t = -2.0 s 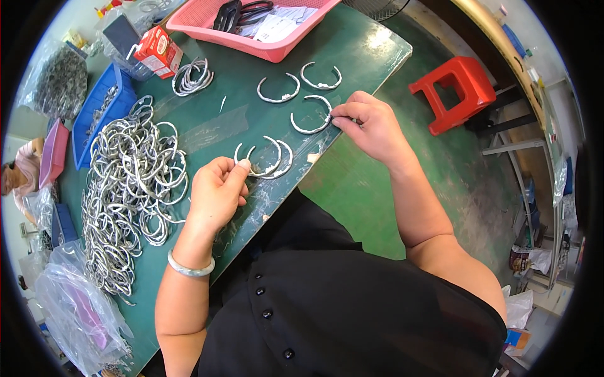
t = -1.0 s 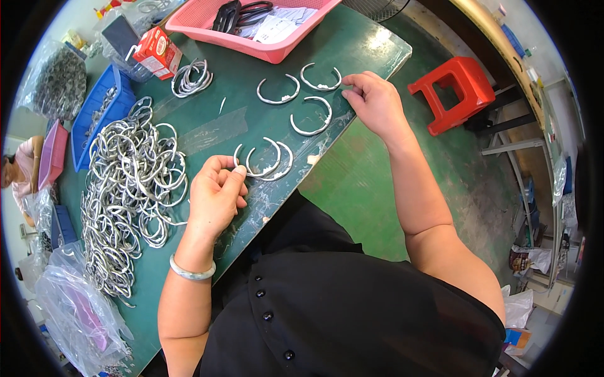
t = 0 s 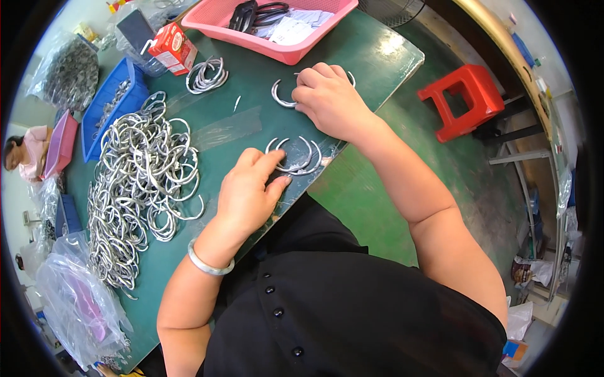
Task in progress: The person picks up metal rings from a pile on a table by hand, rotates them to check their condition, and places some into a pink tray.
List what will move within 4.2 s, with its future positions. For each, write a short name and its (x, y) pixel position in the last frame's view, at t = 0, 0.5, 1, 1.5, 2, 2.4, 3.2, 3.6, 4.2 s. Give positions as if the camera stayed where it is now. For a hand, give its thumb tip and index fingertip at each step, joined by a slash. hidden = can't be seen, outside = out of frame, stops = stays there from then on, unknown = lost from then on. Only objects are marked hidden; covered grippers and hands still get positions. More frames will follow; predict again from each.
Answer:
open silver ring: (294, 94) (293, 85) (334, 80) (316, 84) hidden hidden hidden hidden hidden
open silver ring: (285, 91) (288, 85) (328, 80) (304, 88) hidden hidden hidden hidden hidden
open silver ring: (345, 79) (345, 79) (330, 81) (300, 90) hidden hidden hidden hidden hidden
open silver ring: (289, 155) (299, 134) (312, 114) (309, 113) hidden hidden hidden hidden hidden
open silver ring: (299, 158) (304, 137) (315, 117) (312, 115) hidden hidden hidden hidden hidden
open silver ring: (187, 205) (187, 205) (187, 205) (187, 205) (187, 205) (188, 197) (164, 256) (164, 255) (169, 261)
left hand: (284, 178)/(277, 156) (291, 152)/(289, 142) (299, 131)/(301, 113) (289, 152)/(288, 128) (228, 245)/(221, 229) (199, 274)/(191, 265) (167, 263)/(175, 254) (159, 266)/(168, 264) (162, 270)/(172, 270)
right hand: (304, 107)/(304, 100) (303, 101)/(300, 92) (345, 95)/(343, 85) (329, 98)/(328, 92) (277, 147)/(266, 129) (203, 216)/(202, 207) (182, 266)/(175, 263) (186, 239)/(177, 234) (186, 245)/(184, 243)

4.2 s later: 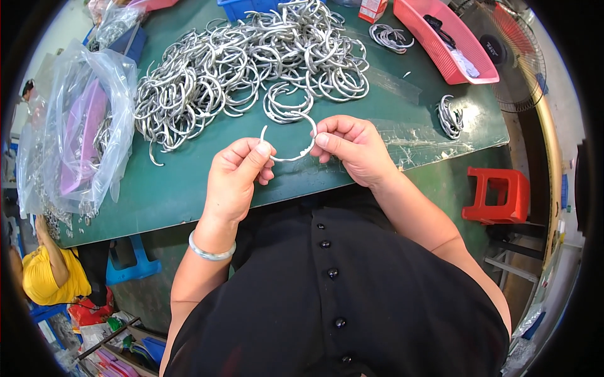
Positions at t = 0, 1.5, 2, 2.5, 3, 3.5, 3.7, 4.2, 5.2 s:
open silver ring: (290, 138) (284, 167) (304, 164) (310, 163) (297, 160) (292, 160) (294, 153) (270, 162) (118, 142)
left hand: (263, 144)/(272, 151) (265, 156)/(275, 142) (276, 174)/(277, 159) (287, 180)/(290, 165) (267, 167)/(269, 153) (264, 166)/(266, 147) (264, 163)/(270, 147) (266, 154)/(275, 144) (128, 132)/(132, 124)
right hand: (320, 136)/(314, 134) (310, 192)/(314, 183) (324, 165)/(324, 156) (322, 164)/(317, 151) (324, 164)/(321, 153) (324, 168)/(321, 158) (323, 163)/(318, 155) (305, 184)/(302, 173) (323, 164)/(319, 158)

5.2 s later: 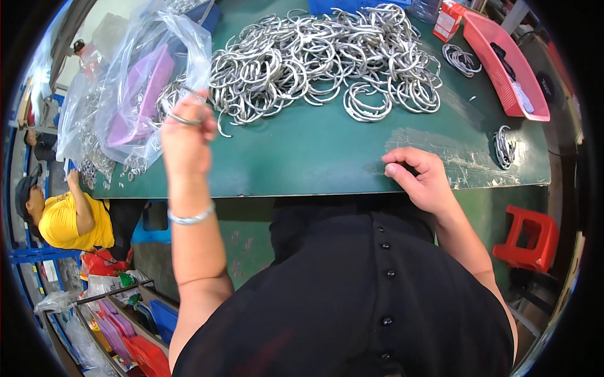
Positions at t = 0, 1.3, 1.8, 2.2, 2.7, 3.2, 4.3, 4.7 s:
open silver ring: (367, 102) (364, 104) (360, 130) (357, 140) (361, 142) (357, 150) (373, 158) (385, 161)
left hand: (200, 99)/(204, 92) (345, 138)/(358, 135) (332, 137)/(338, 142) (329, 142)/(334, 147) (330, 143)/(337, 147) (332, 146)/(341, 141) (350, 170)/(352, 156) (366, 174)/(373, 159)
right hand: (390, 168)/(387, 161) (377, 125)/(365, 124) (385, 144)/(372, 130) (388, 141)/(376, 137) (385, 144)/(380, 145) (376, 168)/(377, 165) (385, 161)/(380, 151) (382, 163)/(376, 151)

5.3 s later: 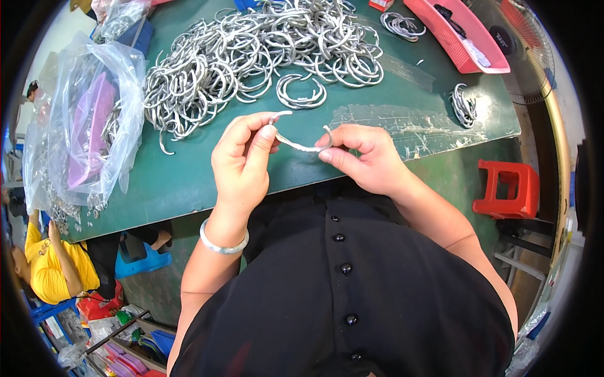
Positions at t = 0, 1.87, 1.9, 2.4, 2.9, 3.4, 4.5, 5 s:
open silver ring: (301, 92) (302, 91) (303, 91) (304, 91) (276, 116) (287, 124) (290, 127) (295, 130)
left hand: (272, 129)/(277, 119) (96, 138)/(98, 134) (100, 137)/(101, 131) (250, 123)/(257, 119) (247, 120)/(260, 115) (255, 129)/(266, 122) (259, 129)/(270, 125) (261, 137)/(268, 121)
right hand: (325, 156)/(323, 150) (324, 105)/(320, 101) (325, 105)/(320, 100) (322, 99)/(318, 95) (312, 124)/(304, 119) (327, 124)/(317, 95) (324, 128)/(314, 111) (326, 133)/(321, 123)

